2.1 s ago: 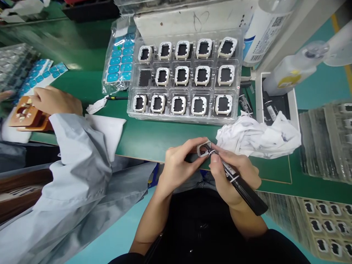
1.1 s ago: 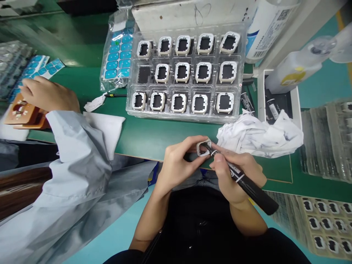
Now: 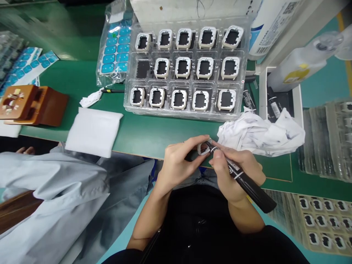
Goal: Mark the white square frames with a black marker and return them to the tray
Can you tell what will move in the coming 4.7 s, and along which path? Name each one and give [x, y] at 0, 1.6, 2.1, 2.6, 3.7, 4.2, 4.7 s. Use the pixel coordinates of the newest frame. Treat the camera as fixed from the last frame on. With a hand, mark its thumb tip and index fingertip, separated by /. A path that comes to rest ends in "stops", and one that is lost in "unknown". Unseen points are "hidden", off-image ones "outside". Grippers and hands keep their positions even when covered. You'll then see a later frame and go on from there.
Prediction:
white square frame: [205, 147] [204, 144] [161, 99] hidden [140, 64] stops
white square frame: [162, 67] [162, 67] [162, 67] [162, 67] [194, 121] [207, 134] [203, 143]
left hand: [208, 153]/[210, 138] [215, 156]/[208, 136] [170, 106]/[156, 82] [146, 70]/[142, 47] [209, 137]/[195, 106] [217, 149]/[213, 124] [213, 154]/[207, 134]
right hand: [215, 150]/[217, 154] [220, 165]/[229, 163] unknown

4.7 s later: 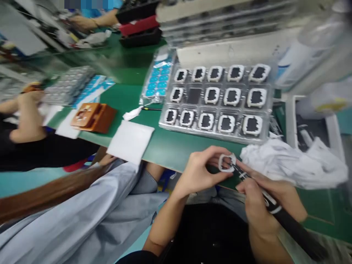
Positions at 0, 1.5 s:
left hand: [237, 176]/[231, 155] [232, 171]/[234, 158]

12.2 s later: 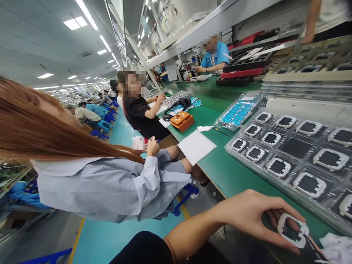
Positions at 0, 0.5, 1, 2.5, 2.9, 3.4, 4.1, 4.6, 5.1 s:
white square frame: [293, 230] [293, 230] [283, 213] [285, 221] [286, 223] [286, 223] [286, 220] [287, 218] [293, 172]
left hand: outside/[305, 221] outside/[306, 222] [298, 242]/[293, 210] [288, 236]/[293, 219] [289, 238]/[293, 220] [294, 247]/[292, 219] [298, 248]/[293, 218] [300, 246]/[290, 212] [300, 188]/[295, 162]

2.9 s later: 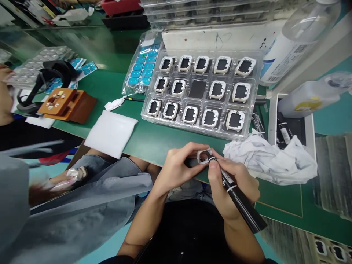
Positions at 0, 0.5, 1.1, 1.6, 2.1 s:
black marker: [237, 194] [242, 194] [244, 199] [244, 200] [254, 203]
white square frame: [204, 155] [203, 157] [202, 155] [202, 153] [192, 111]
left hand: [209, 163]/[209, 149] [211, 168]/[208, 149] [213, 167]/[207, 149] [213, 166]/[205, 146] [203, 123]/[196, 100]
right hand: [210, 161]/[211, 164] [213, 164]/[216, 165] [214, 168]/[213, 177] [211, 168]/[218, 169] [229, 175]/[230, 175]

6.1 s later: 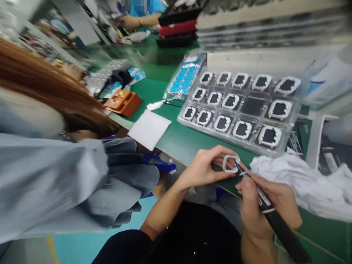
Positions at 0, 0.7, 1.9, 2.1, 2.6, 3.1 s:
left hand: [240, 182]/[237, 160] [236, 177]/[238, 162] [233, 176]/[236, 162] [237, 180]/[236, 161] [239, 182]/[237, 162] [234, 176]/[238, 162]

